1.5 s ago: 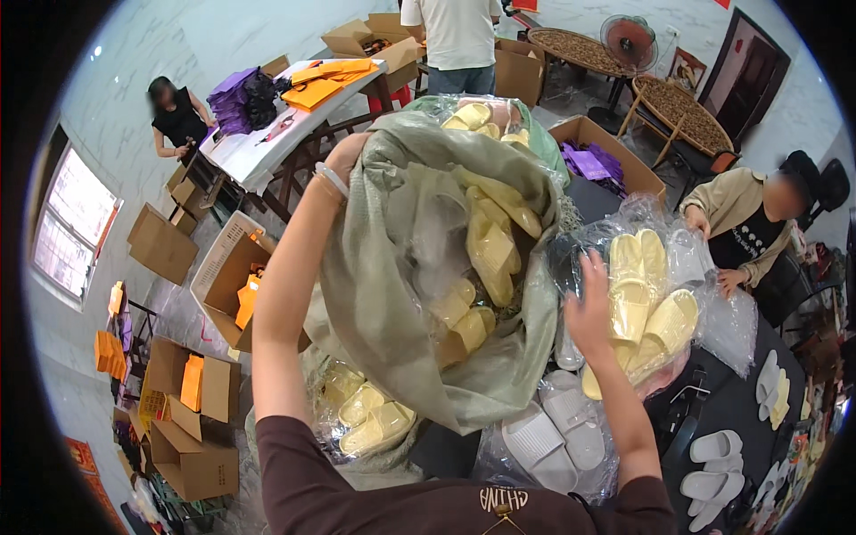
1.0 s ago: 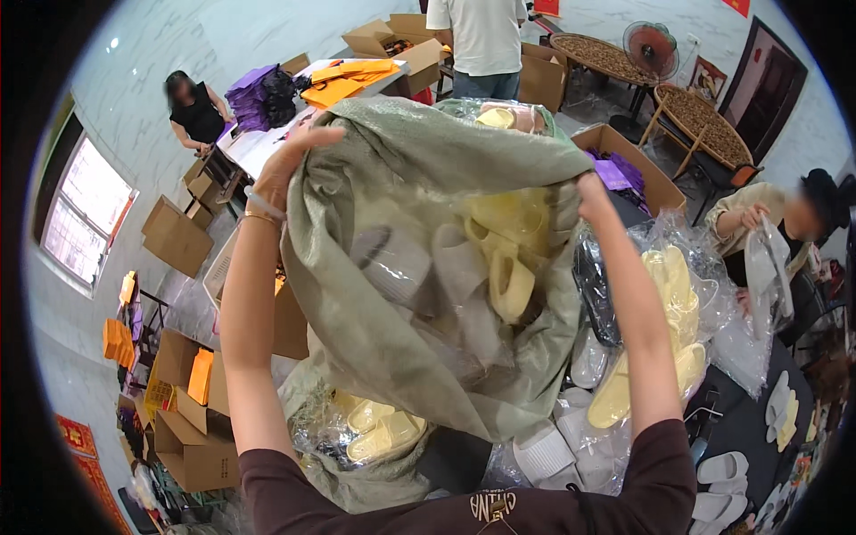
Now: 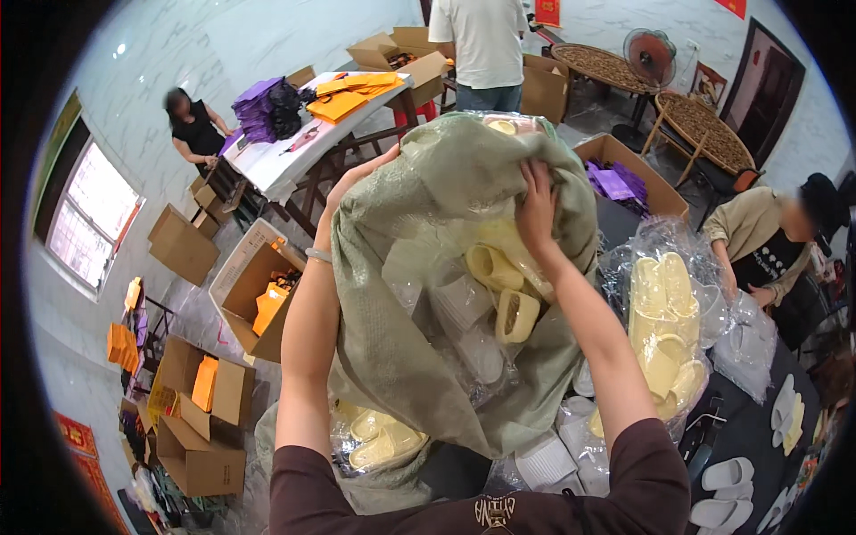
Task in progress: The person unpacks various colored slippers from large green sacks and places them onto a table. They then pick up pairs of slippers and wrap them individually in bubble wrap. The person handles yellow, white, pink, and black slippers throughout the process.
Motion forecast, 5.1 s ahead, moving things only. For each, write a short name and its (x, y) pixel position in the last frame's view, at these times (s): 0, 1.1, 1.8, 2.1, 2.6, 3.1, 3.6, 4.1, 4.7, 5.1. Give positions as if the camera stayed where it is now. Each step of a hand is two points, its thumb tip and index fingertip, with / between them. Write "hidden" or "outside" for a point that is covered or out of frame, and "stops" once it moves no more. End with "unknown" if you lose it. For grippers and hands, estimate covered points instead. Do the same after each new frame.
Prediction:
large green woven sack: (457, 274) (446, 264) (494, 279) (493, 281) (490, 295) (490, 302) (485, 303) (467, 298) (464, 302) (430, 241)
bagged pair of yellow slippers: (506, 267) (506, 267) (506, 267) (506, 267) (605, 288) (699, 297) (680, 305) (683, 312) stops
bunch of bagged gray slippers: (455, 308) (455, 308) (455, 308) (455, 308) (455, 308) (455, 308) (455, 308) (455, 308) (543, 303) (607, 275)
left hand: (378, 157)/(403, 144) (321, 281)/(336, 279) (405, 237)/(423, 238) (388, 237)/(401, 246) (406, 316)/(395, 278) (399, 325)/(379, 289) (391, 320)/(381, 297) (427, 340)/(404, 306) (380, 317)/(401, 299) (290, 162)/(303, 145)
right hand: (511, 199)/(519, 172) (569, 105)/(556, 111) (679, 179)/(676, 178) (639, 178)/(640, 165) (578, 320)/(613, 279) (701, 329)/(734, 301) (687, 326)/(723, 316) (439, 351)/(463, 292) (540, 312)/(562, 286) (585, 321)/(617, 305)

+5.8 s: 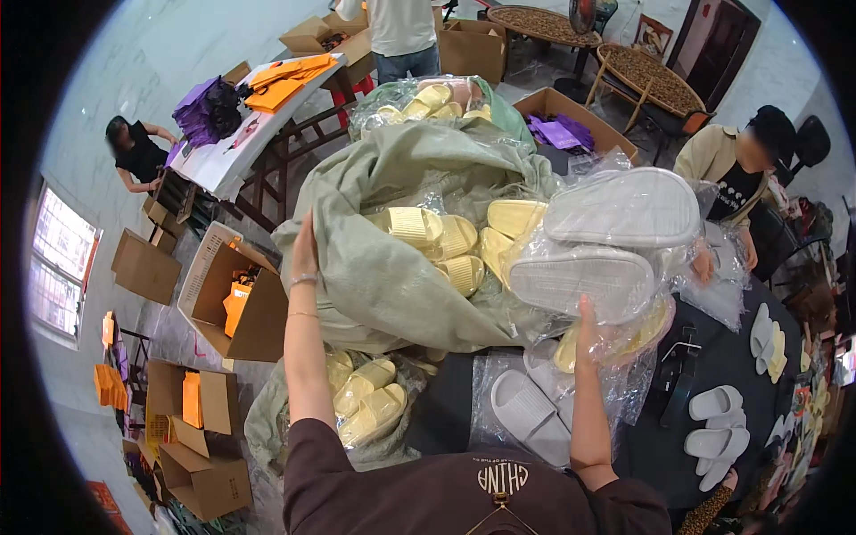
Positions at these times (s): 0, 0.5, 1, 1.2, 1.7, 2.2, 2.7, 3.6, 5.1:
large green woven sack: (415, 241) (393, 265) (393, 265) (393, 265) (385, 260) (392, 223) (371, 222) (377, 229) (377, 229)
bunch of bagged gray slippers: (602, 243) (589, 253) (580, 253) (582, 251) (584, 256) (620, 235) (520, 258) (507, 275) (507, 275)
pair of light gray slippers: (538, 405) (538, 405) (538, 405) (538, 405) (538, 405) (538, 405) (538, 405) (538, 405) (565, 457)
left hand: (313, 218)/(314, 210) (280, 260)/(288, 262) (274, 243)/(260, 223) (405, 328)/(344, 335) (419, 320)/(397, 316) (361, 237)/(357, 219) (351, 280)/(346, 269) (481, 425)/(459, 407) (460, 434)/(448, 434)
right hand: (581, 301)/(624, 303) (570, 307)/(613, 301) (564, 306)/(611, 302) (564, 306)/(608, 300) (566, 310)/(607, 304) (586, 299)/(610, 287) (555, 306)/(554, 290) (603, 439)/(605, 429) (582, 463)/(582, 456)

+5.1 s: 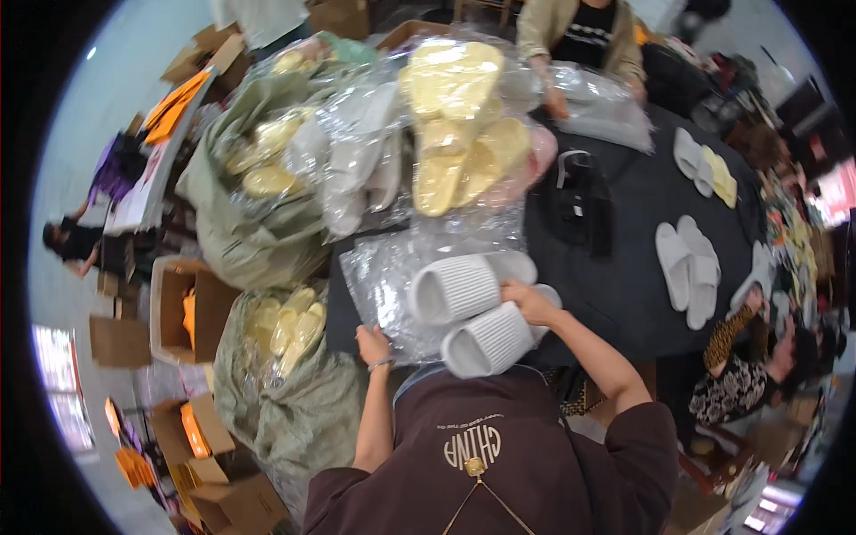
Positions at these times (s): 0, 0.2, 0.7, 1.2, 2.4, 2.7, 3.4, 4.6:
pair of light gray slippers: (481, 310) (488, 281) (652, 302) (660, 287) (636, 288) stops
stack of clear plastic bags: (421, 292) (421, 292) (421, 292) (421, 292) (437, 297) (413, 310) (401, 304) (419, 298)
left hand: (378, 326)/(368, 330) (372, 326)/(362, 331) (376, 324)/(367, 331) (376, 322)/(369, 330) (378, 304)/(379, 308) (350, 324)/(355, 326) (317, 325)/(321, 298) (364, 310)/(363, 316)
right hand: (500, 310)/(496, 302) (513, 283)/(501, 272) (665, 313)/(669, 308) (666, 287)/(670, 284) (498, 271)/(522, 255) (472, 287)/(475, 280) (501, 309)/(495, 279) (472, 265)/(474, 262)

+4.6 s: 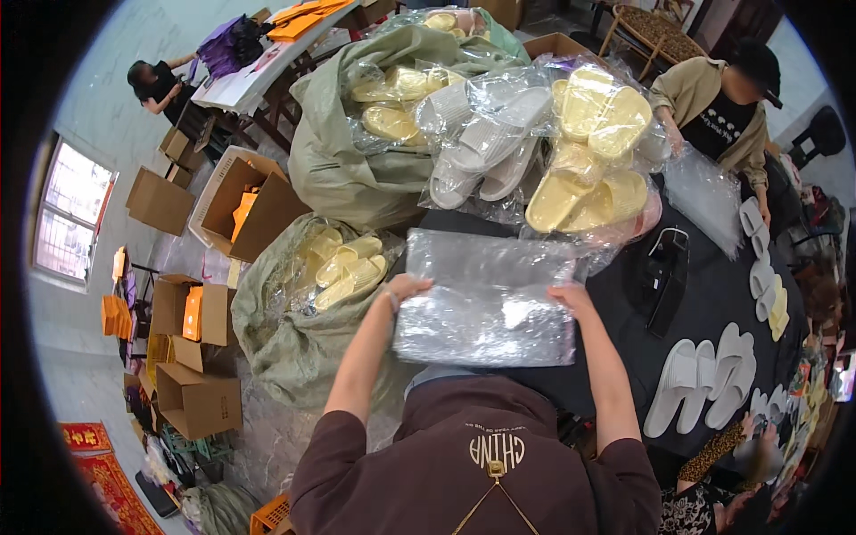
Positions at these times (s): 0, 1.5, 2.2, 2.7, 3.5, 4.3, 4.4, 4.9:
pair of yellow slippers: (584, 191) (616, 249) (490, 296) (490, 297) (490, 297) (485, 301) (484, 302) (489, 308)
left hand: (426, 285)/(421, 290) (446, 272)/(419, 248) (443, 310)/(441, 300) (428, 307)/(431, 307) (425, 310)/(426, 306) (425, 307)/(426, 306) (424, 305)/(425, 305) (430, 307)/(432, 306)
right hand: (544, 289)/(545, 287) (678, 243)/(671, 249) (576, 224)/(578, 227) (571, 287)/(569, 283) (565, 295)/(565, 275) (495, 313)/(497, 306) (495, 313)/(497, 308) (498, 320)/(497, 300)

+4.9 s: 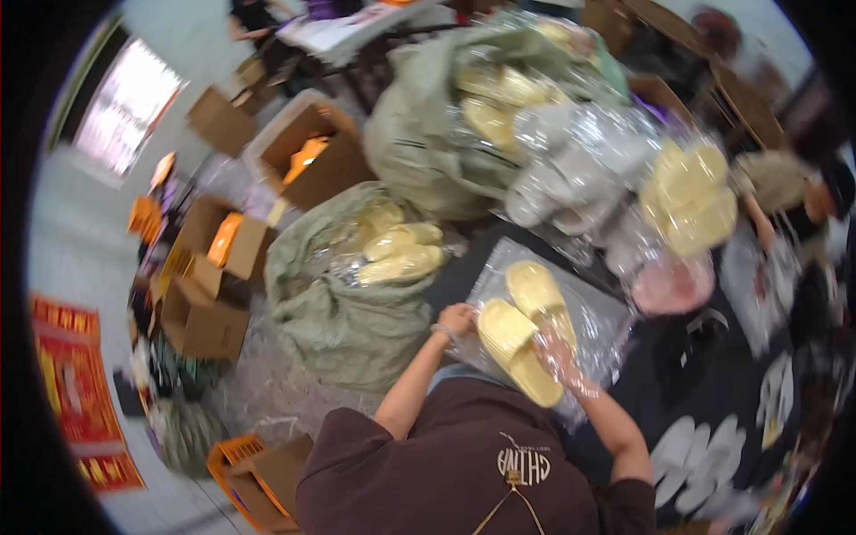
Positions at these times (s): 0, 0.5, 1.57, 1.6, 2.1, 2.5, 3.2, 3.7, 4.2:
pair of yellow slippers: (528, 332) (531, 322) (684, 364) (687, 360) (595, 321) (529, 316) (588, 339) (587, 339) (580, 315)
left hand: (474, 312)/(475, 311) (480, 315)/(481, 313) (472, 308)/(469, 309) (473, 309)/(470, 310) (478, 316)/(469, 314) (477, 316)/(473, 319) (481, 316)/(470, 304) (497, 297)/(474, 290) (484, 286)/(472, 283)
right hand: (536, 347)/(541, 328) (533, 335)/(538, 318) (638, 347)/(638, 337) (639, 344)/(639, 334) (596, 320)/(588, 316) (529, 318)/(533, 308) (589, 342)/(601, 330) (589, 341)/(600, 329) (574, 321)/(581, 306)

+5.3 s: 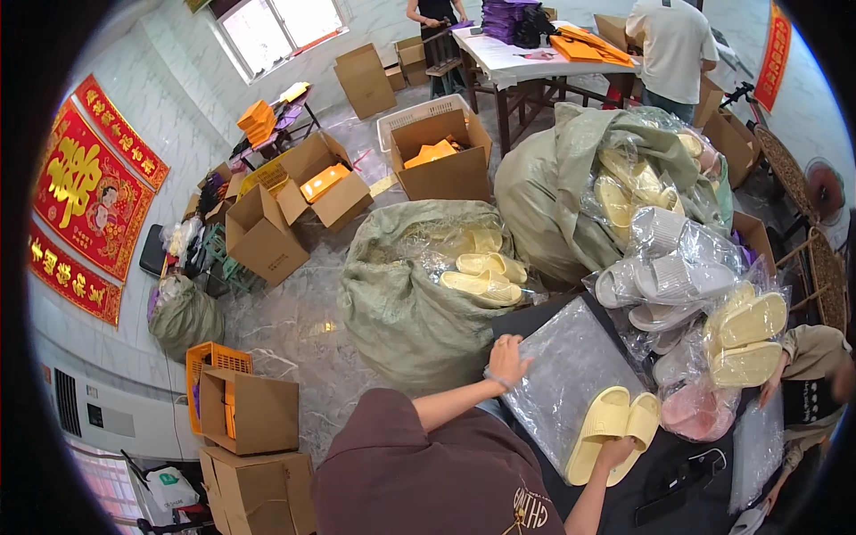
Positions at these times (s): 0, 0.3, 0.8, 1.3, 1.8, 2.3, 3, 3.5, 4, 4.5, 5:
pair of yellow slippers: (613, 433) (612, 433) (612, 433) (613, 433) (614, 432) (617, 429) (593, 429) (610, 448) stops
left hand: (532, 357)/(520, 341) (509, 372)/(497, 364) (501, 376)/(498, 368) (527, 360)/(507, 343) (538, 356)/(522, 343) (534, 355)/(522, 347) (527, 356)/(515, 350) (552, 362)/(554, 351) (547, 390)/(549, 377) (549, 387)/(550, 373) (501, 292)/(502, 278)
right hand: (617, 438)/(632, 430) (617, 437)/(632, 430) (619, 438)/(631, 431) (623, 434)/(632, 431) (623, 436)/(631, 431) (623, 431)/(626, 427) (591, 432)/(595, 435) (610, 453)/(622, 448) (543, 407)/(563, 383) (552, 403)/(580, 378) (607, 467)/(624, 463)

